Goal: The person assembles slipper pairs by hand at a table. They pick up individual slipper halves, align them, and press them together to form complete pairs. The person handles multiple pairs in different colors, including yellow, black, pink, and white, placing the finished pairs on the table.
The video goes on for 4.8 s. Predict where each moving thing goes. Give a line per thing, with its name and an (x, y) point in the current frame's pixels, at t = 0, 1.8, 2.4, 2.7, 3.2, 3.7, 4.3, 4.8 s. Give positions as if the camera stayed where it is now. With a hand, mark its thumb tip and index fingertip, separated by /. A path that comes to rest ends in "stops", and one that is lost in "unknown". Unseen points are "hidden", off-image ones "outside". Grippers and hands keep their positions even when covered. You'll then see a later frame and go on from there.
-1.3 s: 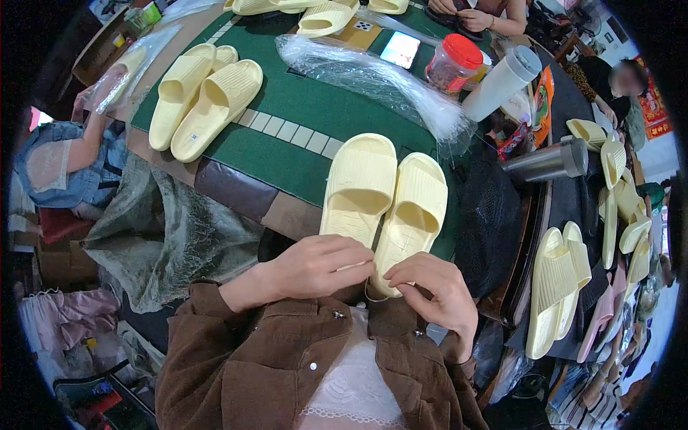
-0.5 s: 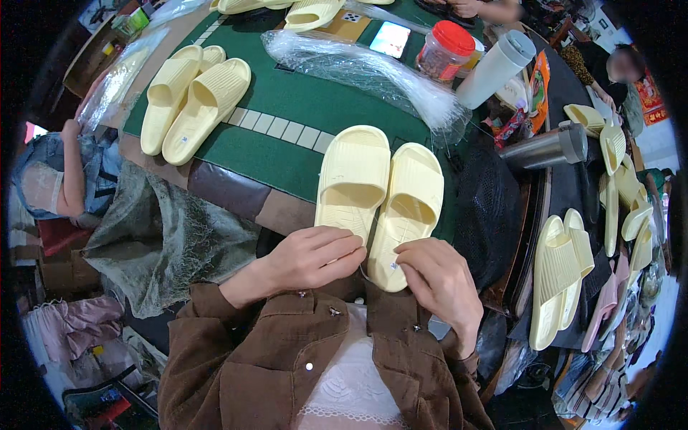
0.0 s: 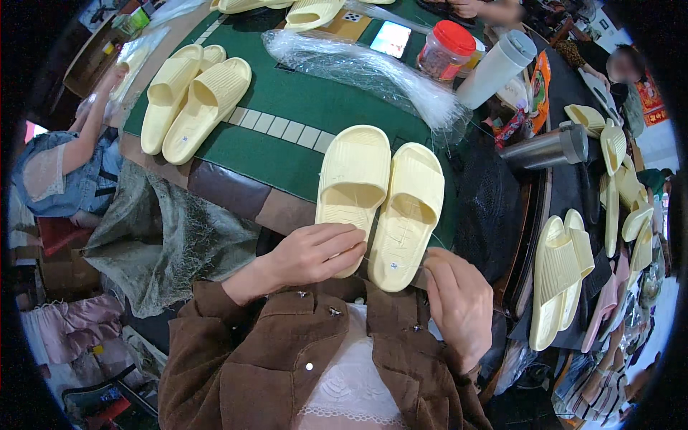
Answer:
thin clear plastic tie: (392, 258) (397, 210) (388, 178) (383, 160) (375, 132) (333, 136) (353, 135) (358, 132)
left hand: (345, 257)/(360, 245) (387, 220)/(390, 210) (389, 217)/(390, 211) (386, 222)/(395, 209) (386, 225)/(398, 201) (383, 227)/(396, 204) (388, 224)/(401, 202) (391, 224)/(403, 203)
right hand: (432, 278)/(433, 264) (406, 225)/(407, 213) (437, 174)/(447, 159) (436, 166)/(438, 151) (379, 135)/(384, 128) (334, 141)/(341, 134) (352, 136)/(358, 138) (352, 137)/(356, 138)

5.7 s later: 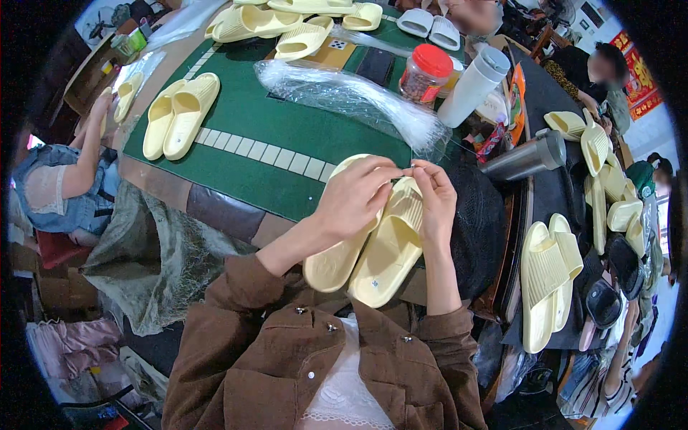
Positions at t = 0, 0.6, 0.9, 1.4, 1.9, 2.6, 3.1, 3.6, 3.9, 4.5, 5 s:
pale yellow slipper: (340, 234) (340, 234) (340, 234) (340, 234) (342, 217) (347, 211) (347, 212) (348, 211) (345, 208) (194, 135) (161, 144)
pale yellow slipper: (392, 240) (392, 240) (392, 240) (392, 240) (392, 240) (397, 239) (397, 238) (401, 237) (397, 236) (237, 132) (200, 119)
pale yellow slipper: (566, 259) (566, 259) (566, 259) (566, 259) (566, 259) (566, 259) (566, 259) (566, 259) (566, 259) (565, 254) (573, 242)
left hand: (386, 186)/(398, 173) (401, 181)/(399, 177) (399, 181)/(397, 177) (398, 183)/(395, 178) (401, 200)/(404, 190) (371, 266)/(392, 246) (368, 273)/(386, 245) (367, 271)/(389, 248) (359, 267)/(383, 242) (212, 151)/(219, 129) (200, 135)/(202, 116)
right hand: (417, 169)/(413, 162) (412, 177)/(411, 169) (411, 177)/(408, 170) (404, 179)/(401, 165) (467, 194)/(461, 180) (405, 165)/(411, 167) (391, 150)/(394, 147) (440, 130)/(437, 124) (585, 278)/(592, 266) (555, 290)/(568, 275) (559, 285)/(566, 282)

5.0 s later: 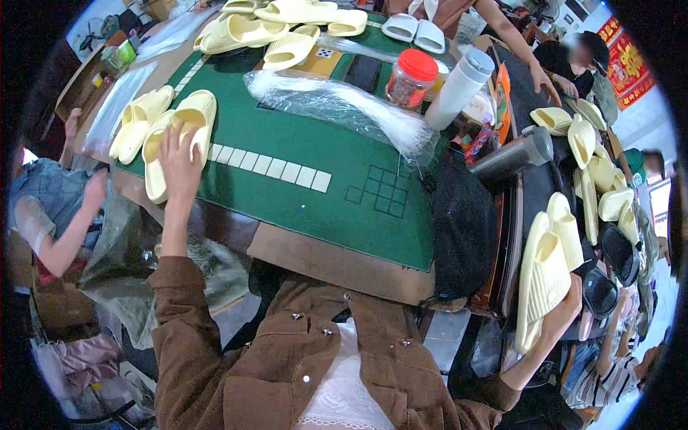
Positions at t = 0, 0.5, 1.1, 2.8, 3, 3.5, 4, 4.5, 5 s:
pale yellow slipper: (541, 277) (340, 232) (334, 234) (278, 191) stops
pale yellow slipper: (565, 236) (381, 187) (379, 206) (334, 184) (332, 184) (334, 184) stops
black slipper: (599, 290) (599, 290) (599, 290) (607, 318) (620, 326) (607, 307) (597, 307) (571, 336) (569, 306)
black slipper: (619, 254) (619, 254) (619, 254) (601, 292) (568, 287) (554, 311) (545, 313) (543, 314) (538, 301)
left hand: (196, 145)/(198, 126) (329, 424)/(364, 426) outside (304, 155)/(319, 137) stops
right hand: (554, 279)/(561, 276) (381, 217)/(390, 212) (406, 233)/(397, 217) (629, 320)/(644, 300) (628, 313)/(641, 286) (619, 296)/(631, 271) (603, 306)/(617, 284) (575, 341)/(589, 319) (571, 312)/(586, 286)

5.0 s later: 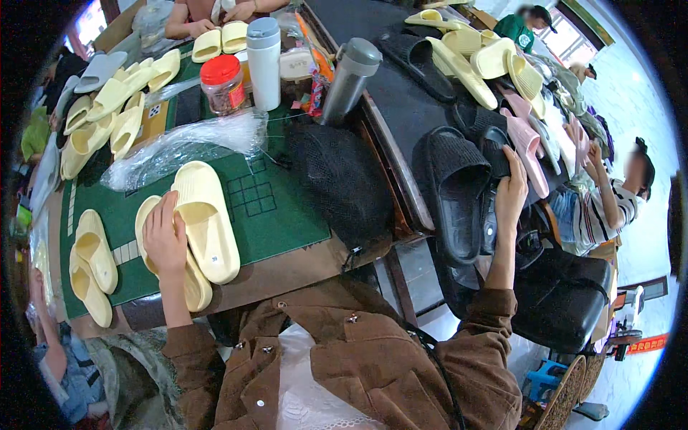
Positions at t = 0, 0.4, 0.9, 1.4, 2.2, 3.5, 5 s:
pale yellow slipper: (173, 255) (174, 257) (167, 256) (49, 317) stops
pale yellow slipper: (208, 220) (208, 221) (206, 220) (48, 280) stops
black slipper: (495, 177) (470, 160) (480, 145) (378, 156) (209, 219) (224, 216) (226, 218)
black slipper: (457, 193) (435, 184) (445, 177) (352, 230) (182, 302) (191, 288) (169, 239)
left hand: (173, 216)/(172, 192) (176, 215)/(174, 193) (189, 212)/(183, 191) (199, 228)/(191, 206) (192, 235)/(195, 209) (185, 244)/(187, 229) (154, 246)/(145, 224)
right hand: (510, 179)/(508, 146) (500, 167)/(505, 133) (473, 167)/(479, 156) (409, 208)/(414, 195) (258, 253)/(258, 238) (251, 247)/(250, 215) (230, 221)/(232, 197)

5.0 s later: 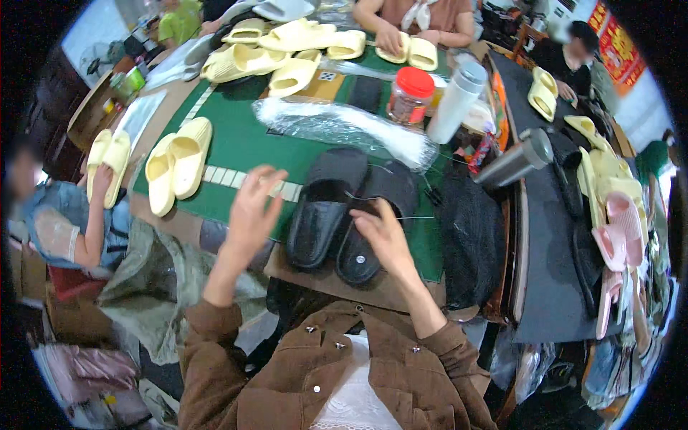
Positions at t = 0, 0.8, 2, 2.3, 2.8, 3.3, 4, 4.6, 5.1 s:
black slipper: (376, 218) (242, 166) (208, 153) (207, 161) stops
black slipper: (325, 206) (212, 159) (175, 169) stops
pink slipper: (613, 239) (612, 246) (596, 236) (585, 264) (361, 199) (314, 220) (326, 219) (352, 219) (341, 208)
pink slipper: (627, 223) (627, 223) (622, 220) (626, 229) (454, 211) (371, 220) (397, 234) (401, 235) (380, 233)
left hand: (280, 195)/(284, 172) (220, 182)/(222, 169) (208, 187)/(210, 174) (262, 191)/(271, 175) (361, 276)/(370, 248) (324, 231)/(332, 196) (306, 208)/(312, 178) (351, 241)/(357, 216) (358, 241)/(360, 219)
right hand: (364, 218)/(374, 198) (623, 263)/(626, 258) (614, 229)/(612, 230) (607, 280)/(611, 269) (405, 254)/(414, 220) (390, 246)/(367, 232) (413, 254)/(411, 222) (405, 259)/(431, 219) (566, 278)/(567, 263)

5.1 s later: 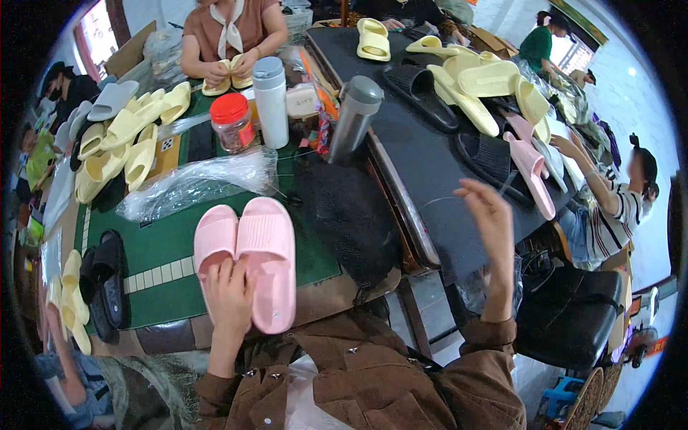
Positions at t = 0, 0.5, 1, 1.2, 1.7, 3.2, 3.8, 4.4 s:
pink slipper: (216, 261) (212, 262) (214, 260) (214, 261) (213, 264) (108, 291) (78, 297) (75, 294)
pink slipper: (267, 261) (260, 267) (264, 265) (263, 266) (262, 268) (151, 274) (107, 289) (102, 293)
pink slipper: (530, 172) (527, 166) (552, 126) (557, 119) (430, 224) (453, 201) (449, 202) (400, 263)
pink slipper: (520, 131) (520, 131) (534, 144) (522, 135) (452, 177) (444, 160) (445, 160) (383, 192)
left hand: (252, 278)/(241, 260) (237, 278)/(235, 262) (240, 277)/(239, 261) (239, 277)/(237, 261) (239, 277)/(238, 261) (144, 283)/(138, 275) (101, 299)/(94, 288) (136, 289)/(133, 278)
right hand: (468, 195)/(462, 180) (522, 160)/(529, 164) (560, 123)/(555, 123) (566, 128)/(559, 122) (445, 245)/(453, 241) (476, 195)/(474, 174) (473, 197)/(471, 177) (421, 222)/(417, 202)

